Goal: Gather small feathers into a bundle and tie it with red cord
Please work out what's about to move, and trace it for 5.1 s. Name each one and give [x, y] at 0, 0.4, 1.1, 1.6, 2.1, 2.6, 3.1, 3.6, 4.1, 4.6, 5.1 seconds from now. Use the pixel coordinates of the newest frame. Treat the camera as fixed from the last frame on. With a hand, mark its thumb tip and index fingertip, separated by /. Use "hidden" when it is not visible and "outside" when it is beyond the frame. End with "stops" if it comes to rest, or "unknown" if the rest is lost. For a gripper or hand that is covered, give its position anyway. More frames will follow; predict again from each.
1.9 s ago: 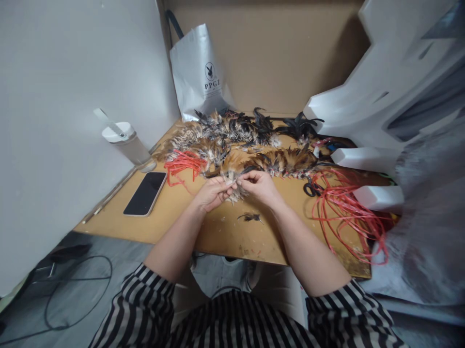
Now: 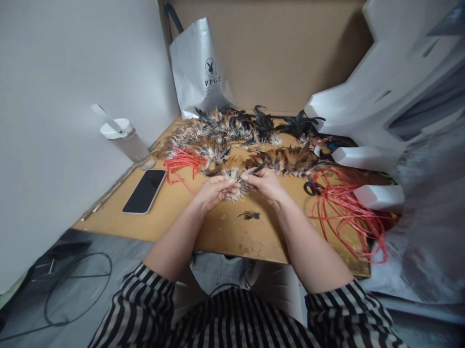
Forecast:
small bundle of brown feathers: [232, 169] [234, 170] [238, 168] [222, 162] [217, 158] [218, 161] [221, 162] [231, 164] [231, 167] [235, 167] [235, 169]
left hand: [235, 182]/[237, 183] [237, 183]/[238, 185] [239, 182]/[238, 187] [228, 173]/[229, 176] [224, 170]/[225, 170] [225, 173]/[226, 173] [227, 173]/[228, 174] [235, 177]/[236, 177] [236, 178]/[235, 179] [238, 179]/[235, 182] [237, 184]/[237, 182]
right hand: [242, 177]/[243, 179] [238, 179]/[240, 179] [238, 175]/[244, 179] [244, 174]/[246, 177] [240, 190]/[240, 191] [242, 188]/[242, 184] [240, 181]/[243, 182] [245, 174]/[245, 175] [236, 178]/[238, 180] [240, 175]/[241, 179] [240, 176]/[241, 176]

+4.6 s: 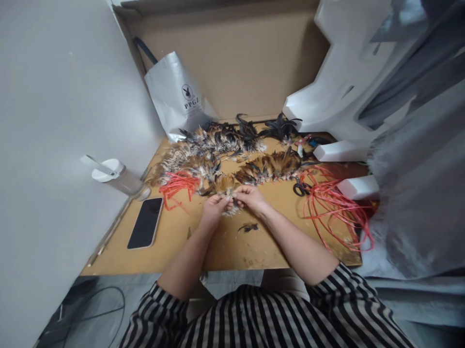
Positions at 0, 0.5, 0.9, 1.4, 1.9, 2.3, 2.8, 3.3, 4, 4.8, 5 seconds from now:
small bundle of brown feathers: [227, 187] [227, 189] [229, 186] [228, 187] [229, 188] [220, 184] [211, 183] [213, 183] [218, 186] [225, 188] [226, 188]
left hand: [231, 198]/[229, 199] [231, 202]/[231, 200] [231, 198]/[229, 200] [231, 200]/[232, 201] [233, 201]/[233, 202] [227, 197]/[227, 199] [220, 193]/[220, 193] [222, 194]/[222, 194] [226, 197]/[226, 196] [231, 200]/[233, 200] [232, 200]/[234, 200]
right hand: [232, 194]/[234, 196] [232, 196]/[233, 195] [232, 194]/[235, 197] [232, 197]/[234, 196] [232, 196]/[236, 198] [233, 196]/[235, 197] [234, 208]/[235, 207] [237, 200]/[239, 197] [240, 189]/[246, 196] [236, 192]/[236, 183] [232, 195]/[232, 185]

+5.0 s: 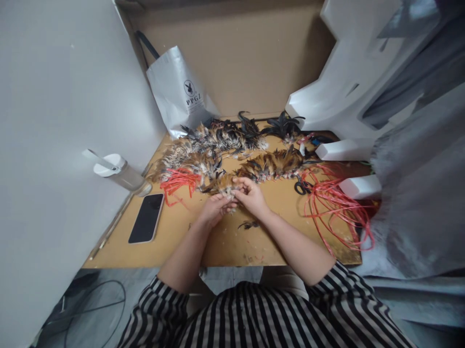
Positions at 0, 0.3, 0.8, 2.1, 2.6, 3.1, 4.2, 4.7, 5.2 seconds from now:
small bundle of brown feathers: [227, 185] [228, 185] [229, 184] [218, 182] [220, 182] [223, 183] [229, 185] [225, 184] [225, 183]
left hand: [232, 197]/[234, 197] [233, 198]/[235, 198] [232, 197]/[233, 200] [224, 192]/[224, 193] [226, 192]/[226, 193] [226, 193]/[227, 193] [232, 198]/[232, 199] stops
right hand: [233, 192]/[233, 182] [234, 192]/[233, 181] [243, 181]/[244, 175] [235, 198]/[236, 198] [234, 194]/[235, 192] [235, 190]/[237, 190] [235, 195]/[237, 196] [238, 191]/[237, 190] [233, 192]/[233, 195]

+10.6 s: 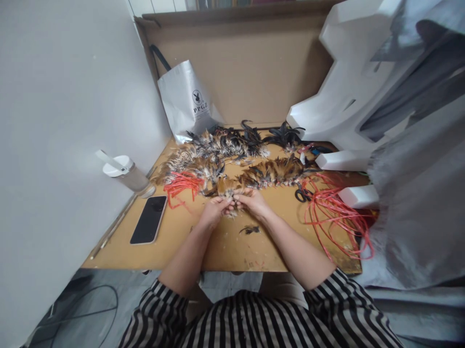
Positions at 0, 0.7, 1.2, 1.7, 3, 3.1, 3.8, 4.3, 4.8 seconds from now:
right hand: [235, 197]/[234, 195] [237, 196]/[238, 199] [235, 198]/[236, 199] [237, 194]/[238, 192] [247, 184]/[247, 183] [244, 186]/[244, 186] [234, 196]/[238, 198] [235, 197]/[238, 198] [242, 189]/[237, 189]

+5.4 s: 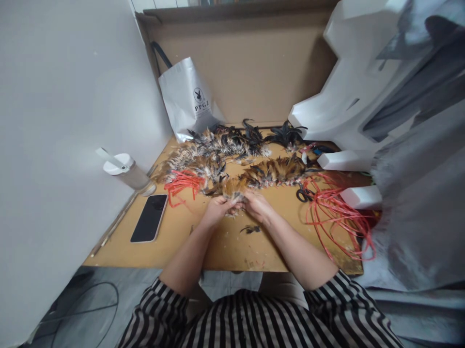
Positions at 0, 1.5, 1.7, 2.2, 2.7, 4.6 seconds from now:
small bundle of brown feathers: [232, 189] [227, 187] [229, 187] [231, 187] [231, 189] [216, 183]
left hand: [236, 202]/[237, 201] [232, 198]/[233, 197] [233, 200]/[235, 199] [236, 202]/[236, 205] [237, 202]/[237, 205] [226, 194]/[228, 193]
right hand: [239, 190]/[237, 195] [236, 195]/[237, 195] [235, 196]/[238, 197] stops

